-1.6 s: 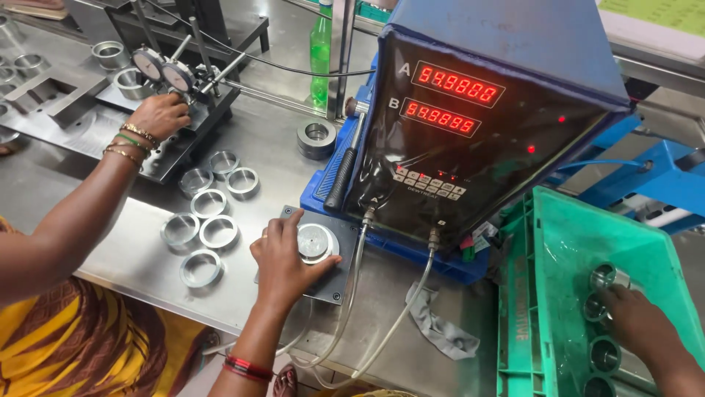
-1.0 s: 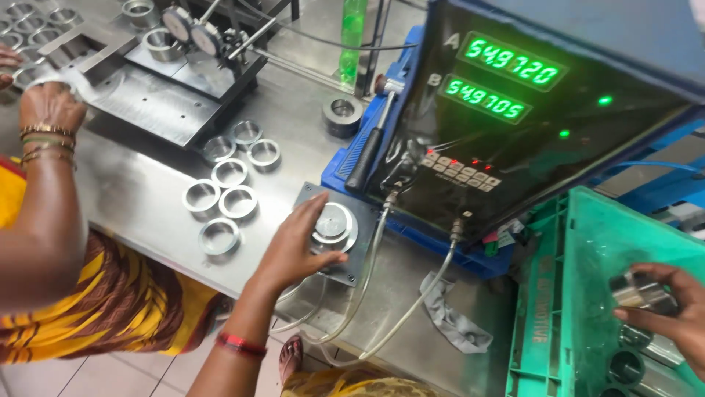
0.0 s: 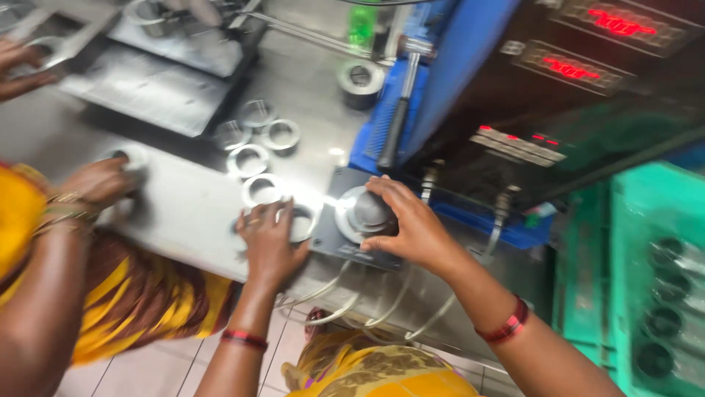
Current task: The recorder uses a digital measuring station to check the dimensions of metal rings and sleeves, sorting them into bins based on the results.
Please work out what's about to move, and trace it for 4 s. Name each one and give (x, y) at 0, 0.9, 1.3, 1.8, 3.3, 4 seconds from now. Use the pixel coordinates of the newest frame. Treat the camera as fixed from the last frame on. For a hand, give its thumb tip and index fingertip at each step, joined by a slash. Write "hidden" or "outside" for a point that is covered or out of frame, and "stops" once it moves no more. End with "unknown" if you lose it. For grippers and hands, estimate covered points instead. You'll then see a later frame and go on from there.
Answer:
steel ring: (295, 224) (267, 206) stops
steel ring: (372, 210) (375, 213) (371, 206) (293, 193) (273, 173) (273, 173)
steel ring: hidden hidden (665, 250) (374, 212) (389, 213) (302, 195)
steel ring: hidden hidden hidden hidden (683, 331) (380, 209)
left hand: (311, 242)/(292, 196) (322, 209)/(303, 187) (392, 235)/(372, 181) (316, 210)/(278, 167) (376, 224)/(347, 179) (327, 212)/(289, 163)
right hand: (368, 249)/(374, 191) (673, 263)/(673, 234) (671, 276)/(657, 225) (361, 240)/(368, 186) (694, 332)/(698, 338) (376, 240)/(375, 185)

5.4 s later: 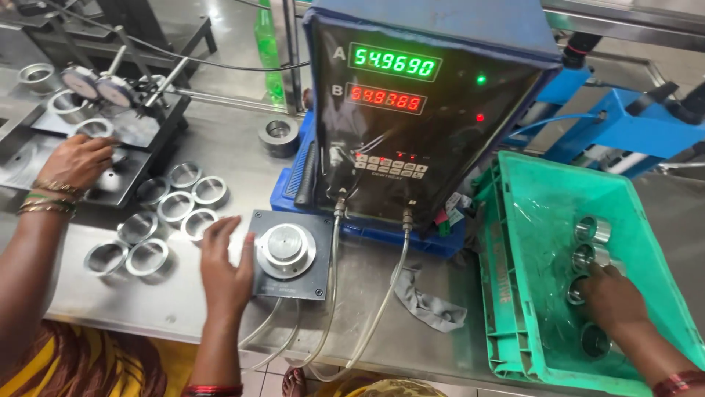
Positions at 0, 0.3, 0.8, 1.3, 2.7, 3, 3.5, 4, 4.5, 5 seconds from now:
steel ring: (284, 246) (279, 241) (211, 225) (191, 268) (168, 257) stops
steel ring: (584, 290) (589, 257) (276, 239) (257, 232) (281, 251) (267, 249) (258, 246) (152, 288) (196, 293) (174, 262)
steel ring: hidden hidden hidden hidden hidden (575, 336) (527, 255) (265, 245) (269, 252) (289, 249)
left hand: (251, 237)/(238, 220) (297, 263)/(265, 214) (237, 245)/(194, 199) (213, 282)/(182, 253) (245, 252)/(243, 232) (258, 257)/(246, 233) (280, 265)/(249, 213) (192, 294)/(140, 263) (224, 300)/(189, 266) (201, 274)/(163, 243)
right hand: (587, 308)/(586, 297) (592, 269)/(589, 277) (281, 268)/(279, 215) (259, 261)/(260, 211) (605, 353)/(582, 322) (576, 359)/(564, 307) (505, 285)/(497, 232) (244, 273)/(231, 227) (256, 279)/(250, 226) (580, 289)/(587, 275)

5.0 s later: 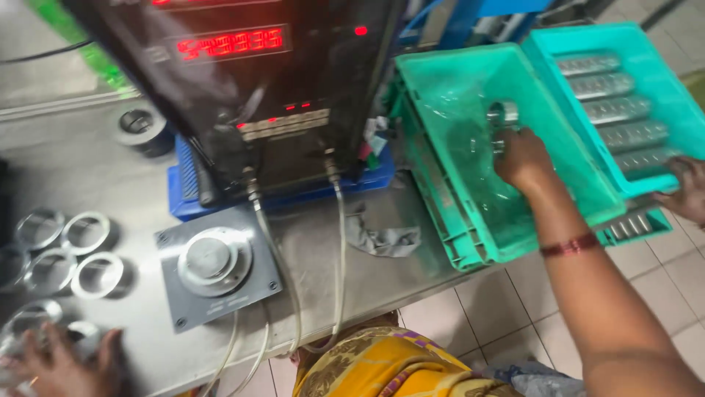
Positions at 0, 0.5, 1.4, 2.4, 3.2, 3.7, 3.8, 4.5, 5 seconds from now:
steel ring: (79, 340) (44, 360) outside stops
steel ring: (209, 258) (209, 258) (173, 263) (20, 329) stops
steel ring: hidden hidden (249, 256) (158, 280) (159, 294) (163, 294) (108, 305) (100, 374) outside
steel ring: hidden hidden hidden hidden (487, 167) (329, 226) (225, 264) (163, 281) (163, 281)
left hand: (126, 331)/(53, 326) (159, 290)/(136, 284) (187, 286)/(112, 252) (161, 302)/(97, 282) (147, 316)/(104, 301) (203, 299)/(131, 262) (172, 305)/(72, 278) (148, 350)/(68, 356) (83, 314)/(43, 306)
right hand: (497, 160)/(498, 144) (528, 162)/(527, 152) (271, 291)/(222, 226) (470, 147)/(490, 127) (481, 155)/(489, 149) unknown

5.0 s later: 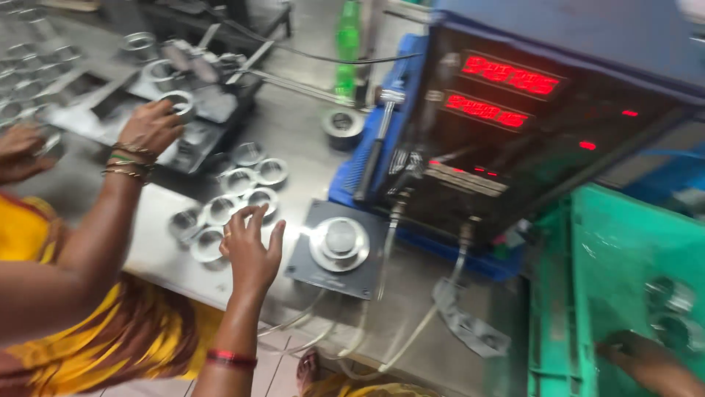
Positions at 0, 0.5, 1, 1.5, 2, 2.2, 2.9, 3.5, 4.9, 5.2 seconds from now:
steel ring: (339, 239) (339, 239) (356, 241) (262, 265) (253, 253) (245, 239) (230, 207) stops
steel ring: hidden (643, 365) (546, 278) (355, 244) (352, 246) (352, 246) (360, 243) (358, 241) (235, 238) (235, 238)
steel ring: hidden hidden hidden hidden hidden (690, 300) (698, 292) (489, 279) (369, 246) (367, 242)
left hand: (283, 229)/(269, 209) (353, 242)/(336, 219) (371, 261)/(350, 209) (285, 271)/(249, 242) (276, 263)/(241, 235) (268, 253)/(236, 232) (380, 270)/(361, 210) (372, 263)/(353, 197) (379, 265)/(349, 218) (358, 268)/(334, 217)
right hand: (604, 354)/(603, 348) (643, 366)/(666, 366) (545, 314)/(539, 286) (338, 269)/(332, 221) (563, 269)/(567, 251) (672, 300)/outside outside (485, 311)/(473, 247) (630, 382)/(651, 377) (650, 374)/(656, 373)

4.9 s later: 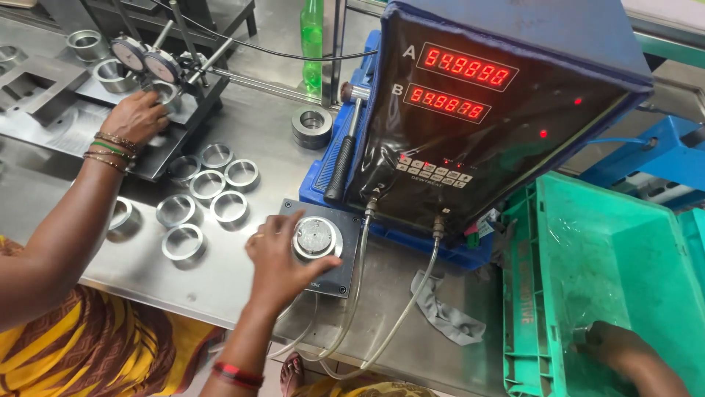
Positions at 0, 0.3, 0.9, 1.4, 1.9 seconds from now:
steel ring: (315, 239) (313, 236) (307, 230) (213, 275) (202, 260)
steel ring: hidden hidden (446, 254) (317, 237) (315, 239)
left hand: (326, 258)/(293, 212) (305, 263)/(277, 212) (321, 257)/(283, 182) (241, 281)/(173, 249) (230, 265)/(176, 241)
right hand: (574, 348)/(591, 341) (591, 339)/(596, 337) (439, 286)/(432, 228) (296, 263)/(288, 214) (500, 278)/(516, 261)

